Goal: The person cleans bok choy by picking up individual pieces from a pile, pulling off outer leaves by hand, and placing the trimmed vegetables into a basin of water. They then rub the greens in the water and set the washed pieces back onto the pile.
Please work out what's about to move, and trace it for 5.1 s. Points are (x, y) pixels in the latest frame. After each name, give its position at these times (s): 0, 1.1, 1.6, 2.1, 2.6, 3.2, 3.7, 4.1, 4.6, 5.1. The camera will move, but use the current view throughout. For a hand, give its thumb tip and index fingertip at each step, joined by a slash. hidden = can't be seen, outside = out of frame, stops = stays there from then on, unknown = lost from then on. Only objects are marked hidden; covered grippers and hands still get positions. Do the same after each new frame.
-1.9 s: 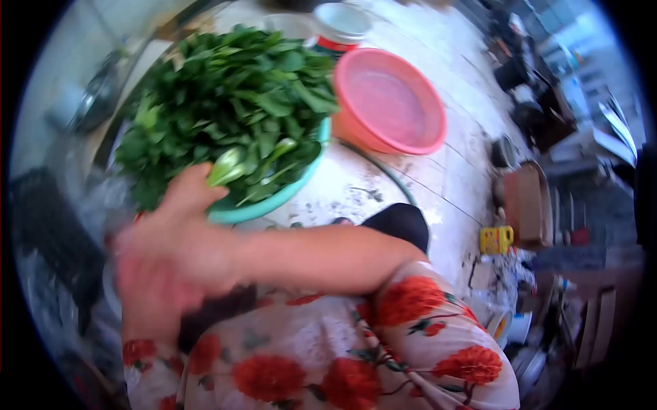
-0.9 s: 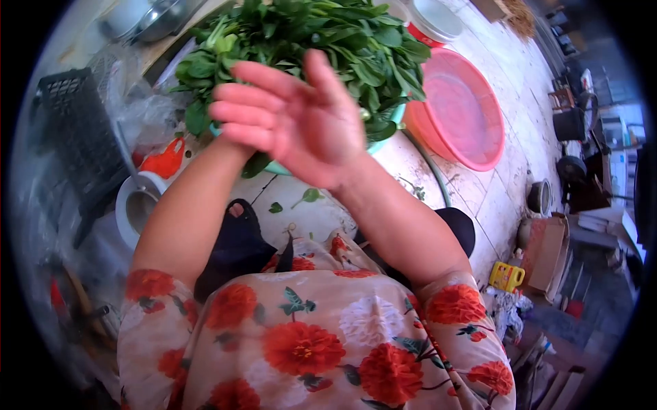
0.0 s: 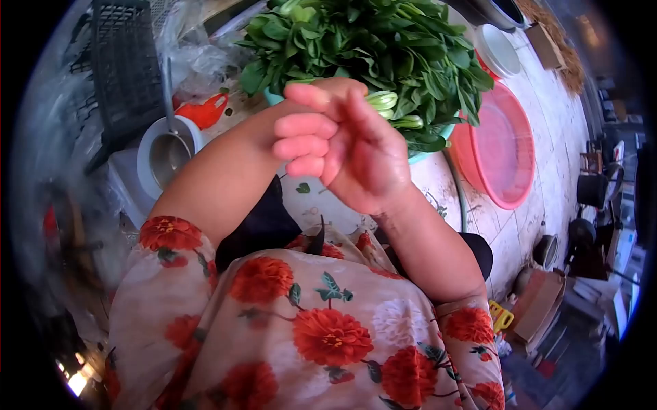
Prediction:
bok choy bunch: (378, 102) (380, 53) (294, 16) hidden hidden hidden hidden hidden hidden hidden
bok choy bunch: hidden hidden hidden hidden hidden (324, 115) (358, 65) (350, 60) (337, 55) (334, 54)
left hand: (359, 128)/(352, 113) (380, 69)/(367, 65) (299, 23)/(291, 13) (314, 37)/(302, 30) (326, 50)/(320, 31) (322, 51)/(319, 35) (360, 98)/(366, 66) (359, 81)/(371, 74) (344, 68)/(358, 56) (355, 66)/(364, 52)
right hand: (362, 85)/(292, 91) (357, 100)/(370, 81) (348, 80)/(348, 75) (334, 122)/(327, 102) (334, 126)/(335, 120) (329, 125)/(335, 117) (360, 65)/(361, 69) (365, 57)/(358, 59) (397, 106)/(398, 104) (412, 143)/(411, 141)

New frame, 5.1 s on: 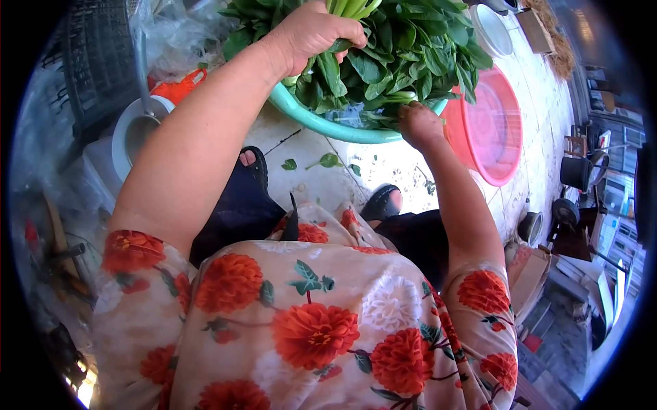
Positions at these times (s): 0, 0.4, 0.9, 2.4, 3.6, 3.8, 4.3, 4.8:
bok choy bunch: (339, 20) (342, 16) (377, 45) (351, 33) (360, 36) (362, 35) (368, 43) (387, 70)
loose bok choy leaf: hidden hidden hidden (420, 115) (420, 115) (420, 115) (411, 123) (448, 144)
left hand: (363, 34)/(371, 21) (361, 26)/(368, 15) (385, 45)/(402, 39) (376, 41)/(369, 32) (386, 43)/(376, 39) (391, 38)/(379, 33) (395, 45)/(386, 40) (408, 83)/(398, 52)
right hand: (407, 118)/(406, 115) (416, 123)/(414, 121) (379, 80)/(377, 73) (358, 120)/(351, 112) (413, 74)/(411, 60) (439, 116)/(441, 102) (428, 132)/(432, 128) (434, 108)/(430, 114)

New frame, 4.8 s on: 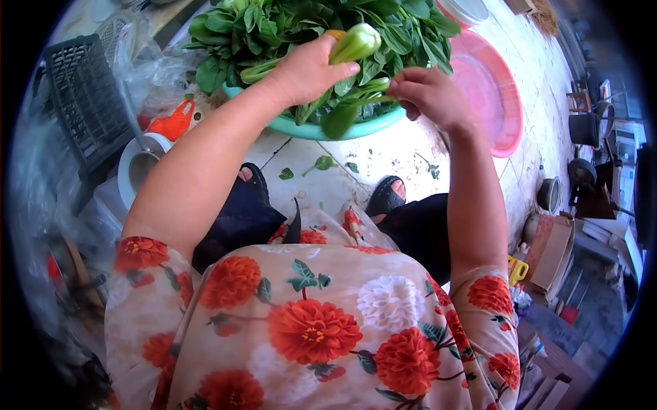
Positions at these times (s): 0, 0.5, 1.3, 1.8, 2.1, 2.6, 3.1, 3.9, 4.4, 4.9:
bok choy bunch: (337, 61) (348, 93) (358, 96) (359, 87) (348, 67) (353, 70) (340, 62) (343, 103) (336, 69) (348, 54)
loose bok choy leaf: (349, 113) (357, 139) hidden hidden hidden hidden hidden hidden hidden hidden
left hand: (358, 68)/(345, 41) (377, 103)/(375, 87) (369, 119)/(367, 98) (373, 102)/(371, 98) (361, 72)/(368, 76) (369, 78)/(373, 81) (350, 65)/(360, 69) (343, 126)/(338, 116) (350, 77)/(346, 68) (365, 54)/(359, 52)
right hand: (392, 86)/(391, 94) (386, 70)/(385, 81) (372, 69)/(375, 65) (399, 40)/(386, 43) (372, 76)/(370, 75) (380, 77)/(382, 78) (377, 81)/(363, 77) (358, 118)/(365, 84) (357, 120)/(357, 108) (456, 56)/(420, 47)

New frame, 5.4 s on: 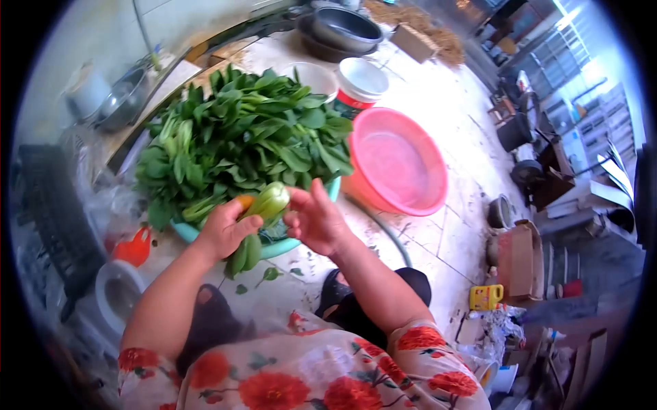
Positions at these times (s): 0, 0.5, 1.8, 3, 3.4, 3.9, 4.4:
bok choy bunch: (260, 213) (262, 232) (279, 224) hidden hidden hidden hidden
left hand: (261, 220)/(262, 208) (271, 244)/(252, 233) (261, 237)/(250, 212) (236, 402)/(279, 404) (179, 339)/(218, 345) (178, 192)/(186, 180) (224, 192)/(222, 178)
right hand: (315, 178)/(282, 191) (283, 214)/(281, 213) (278, 223)/(273, 228) (235, 237)/(227, 228) (243, 235)/(245, 232) (244, 231)/(246, 229) (217, 197)/(213, 195)

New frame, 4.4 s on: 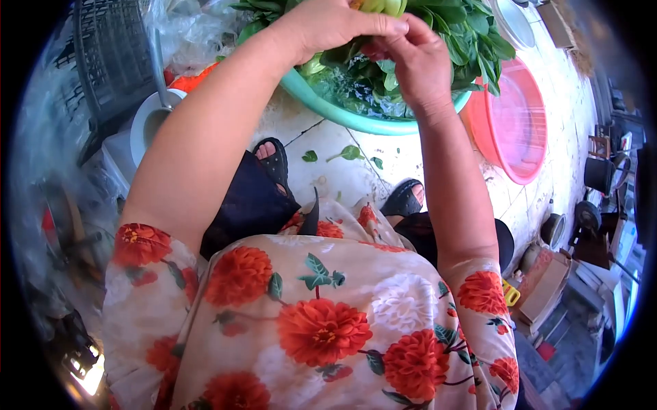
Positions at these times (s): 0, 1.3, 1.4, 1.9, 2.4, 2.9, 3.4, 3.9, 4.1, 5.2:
bok choy bunch: (376, 20) (350, 27) (345, 33) outside (423, 22) (422, 23) (444, 47) (431, 78) (415, 63) (375, 15)
bok choy head: hidden (349, 98) (350, 97) (433, 36) (438, 55) (439, 59) (458, 89) (446, 109) (438, 93) (487, 107)
left hand: (411, 20)/(396, 11) outside outside outside (456, 36)/(434, 28) (453, 48)/(429, 28) (474, 85)/(452, 53) (455, 118)/(451, 84) (435, 92)/(430, 70) (399, 33)/(385, 25)
right hand: (381, 27)/(374, 23) (362, 103)/(360, 99) (363, 100)/(360, 91) (445, 46)/(436, 41) (448, 55)/(441, 58) (455, 57)/(445, 60) (484, 73)/(460, 80) (472, 90)/(447, 104) (459, 85)/(442, 98) (502, 85)/(496, 92)

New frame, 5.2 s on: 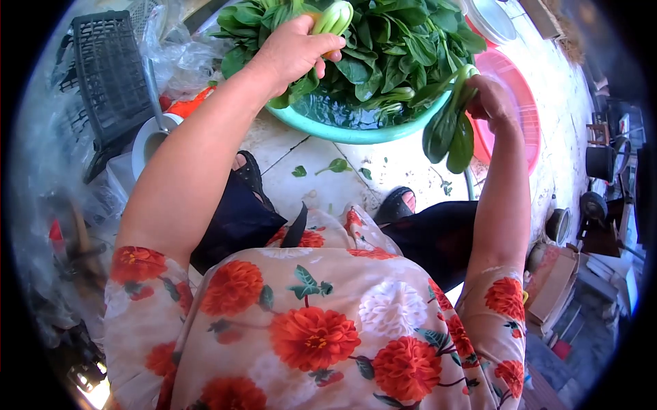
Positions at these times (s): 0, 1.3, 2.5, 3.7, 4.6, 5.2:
bok choy bunch: (323, 31) (226, 13) (241, 4) (236, 0) (243, 9) (345, 23)
bok choy head: (458, 102) hidden (419, 55) (419, 55) (419, 55) hidden
bok choy head: hidden hidden (336, 110) hidden (322, 96) (363, 65)
left hand: (345, 43)/(337, 38) (233, 17)/(236, 20) (250, 4)/(249, 13) (249, 5)/(249, 4) (251, 10)/(248, 6) (360, 35)/(362, 37)
right hand: (469, 77)/(465, 86) (297, 95)/(302, 101) (344, 103)/(340, 107) (318, 115)/(314, 109) (317, 103)/(315, 84) (377, 39)/(370, 43)

